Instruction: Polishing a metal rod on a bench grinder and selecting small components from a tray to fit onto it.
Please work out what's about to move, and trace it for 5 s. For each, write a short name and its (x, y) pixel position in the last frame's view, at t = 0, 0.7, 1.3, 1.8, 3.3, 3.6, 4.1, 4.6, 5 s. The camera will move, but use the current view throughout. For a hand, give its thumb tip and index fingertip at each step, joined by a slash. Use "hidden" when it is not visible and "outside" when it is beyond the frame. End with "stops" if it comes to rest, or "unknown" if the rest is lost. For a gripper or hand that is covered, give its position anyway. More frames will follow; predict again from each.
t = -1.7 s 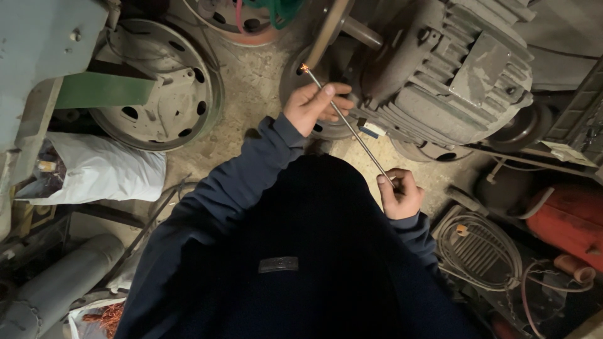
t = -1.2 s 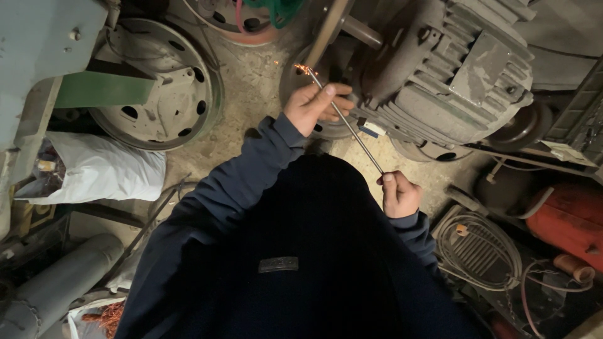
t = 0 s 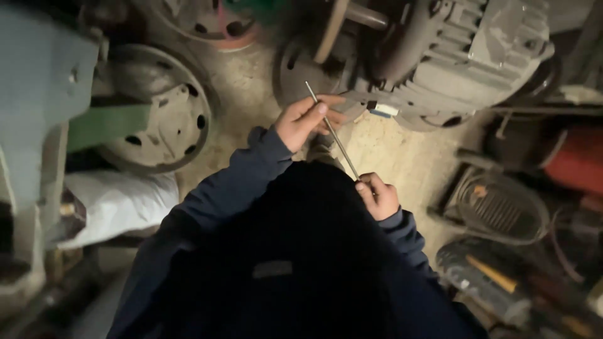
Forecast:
thin silver metal rod: (334, 134) (306, 124) (303, 119) stops
left hand: (322, 104)/(340, 102) (318, 94)/(332, 100) (318, 83)/(329, 91) stops
right hand: (358, 184)/(360, 181) (286, 178)/(282, 186) (281, 176)/(277, 184) stops

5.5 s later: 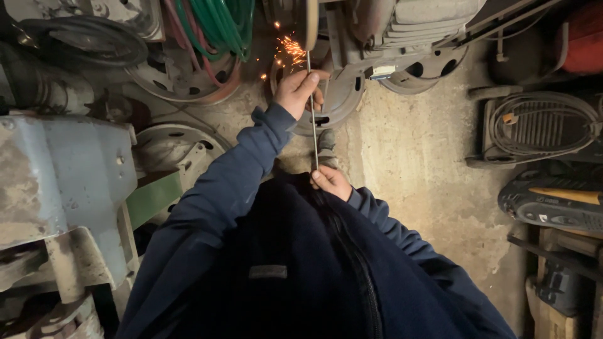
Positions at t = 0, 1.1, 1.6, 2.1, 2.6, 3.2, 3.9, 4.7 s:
thin silver metal rod: (313, 114) (314, 115) (314, 115) (313, 114) (312, 115) (312, 115) (344, 120) (370, 83)
left hand: (315, 75)/(328, 77) (315, 73)/(328, 79) (316, 73)/(329, 80) (315, 74)/(327, 82) (316, 74)/(327, 82) (317, 74)/(327, 82) (328, 92)/(342, 91) (341, 73)/(348, 59)
right hand: (314, 173)/(313, 183) (311, 177)/(316, 185) (310, 179)/(316, 184) (316, 176)/(307, 176) (315, 175)/(308, 178) (313, 172)/(308, 176) (372, 160)/(373, 155) (422, 95)/(425, 89)

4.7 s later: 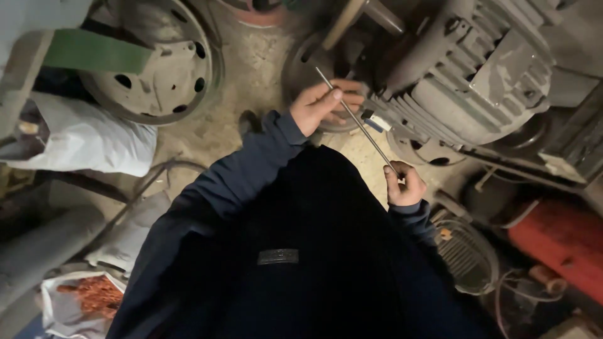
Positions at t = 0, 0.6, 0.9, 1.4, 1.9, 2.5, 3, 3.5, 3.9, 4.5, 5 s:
thin silver metal rod: (357, 121) (364, 118) (365, 115) (366, 115) (366, 115) (364, 114) (363, 113) (363, 113) (359, 110) (347, 114) (333, 134)
left hand: (337, 92)/(354, 86) (342, 79)/(357, 78) (346, 77)/(360, 78) (347, 76)/(362, 76) (349, 74)/(364, 76) (348, 73)/(363, 75) (348, 73)/(362, 76) (348, 74)/(363, 76) (348, 73)/(362, 76) (329, 81)/(343, 81) (266, 107)/(282, 121)
right hand: (388, 167)/(395, 164) (393, 166)/(400, 165) (392, 167)/(399, 165) (393, 168)/(399, 166) (393, 168)/(397, 166) (393, 168)/(394, 167) (396, 168)/(392, 168) (398, 168)/(393, 169) (396, 166)/(389, 168) (392, 165)/(377, 165) (368, 150)/(361, 147)

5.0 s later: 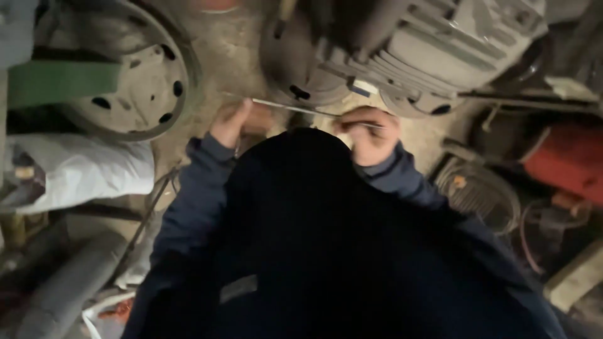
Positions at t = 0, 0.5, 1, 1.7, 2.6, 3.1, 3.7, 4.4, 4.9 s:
thin silver metal rod: (316, 112) (304, 134) (319, 126) (269, 109) (323, 76) (322, 72) stops
left hand: (242, 99)/(263, 110) (283, 132)/(282, 116) (298, 137)/(301, 127) (276, 115)/(274, 109) (295, 50)/(307, 40) (294, 46)/(306, 38) (296, 43)/(308, 37) stops
right hand: (353, 122)/(347, 120) (304, 138)/(308, 132) (319, 120)/(317, 122) (301, 132)/(305, 123) (352, 113)/(355, 107) (354, 110)/(357, 104) (356, 110)/(359, 104) (356, 109)/(357, 102) (360, 107)/(359, 101)

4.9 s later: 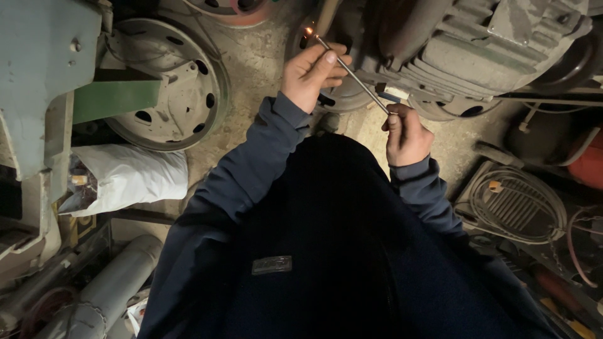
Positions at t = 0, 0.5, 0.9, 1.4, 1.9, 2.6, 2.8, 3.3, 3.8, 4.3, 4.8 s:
thin silver metal rod: (355, 78) (358, 80) (356, 79) (355, 77) (340, 91) (295, 120) (290, 171) (289, 310) outside outside outside
left hand: (330, 53)/(341, 48) (331, 54)/(342, 49) (331, 53)/(342, 49) (330, 53)/(342, 49) (330, 78)/(341, 76) (286, 117)/(294, 115) (285, 177)/(288, 168) (286, 319)/(279, 308) outside outside outside
right hand: (393, 113)/(392, 107) (386, 115)/(393, 110) (385, 113)/(388, 115) (386, 112)/(384, 115) (373, 122)/(363, 139) (399, 92)/(383, 84) (393, 109)/(390, 115) (321, 159)/(307, 161) (343, 333)/(339, 333) outside outside

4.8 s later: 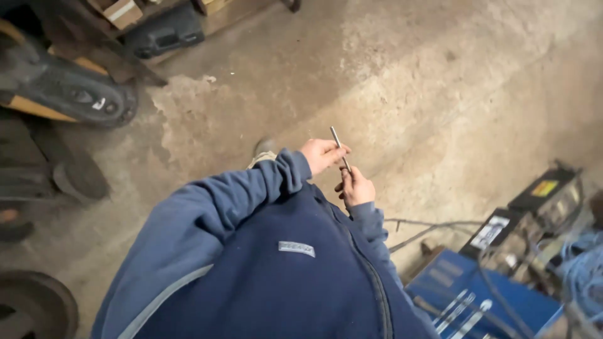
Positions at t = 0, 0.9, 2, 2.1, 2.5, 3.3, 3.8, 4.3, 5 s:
thin silver metal rod: (343, 156) outside outside outside outside outside (404, 44) outside outside
left hand: (342, 152)/(346, 151) outside outside outside outside outside (419, 57)/(414, 65) outside outside
right hand: (344, 171)/(340, 171) outside outside outside outside outside outside outside outside

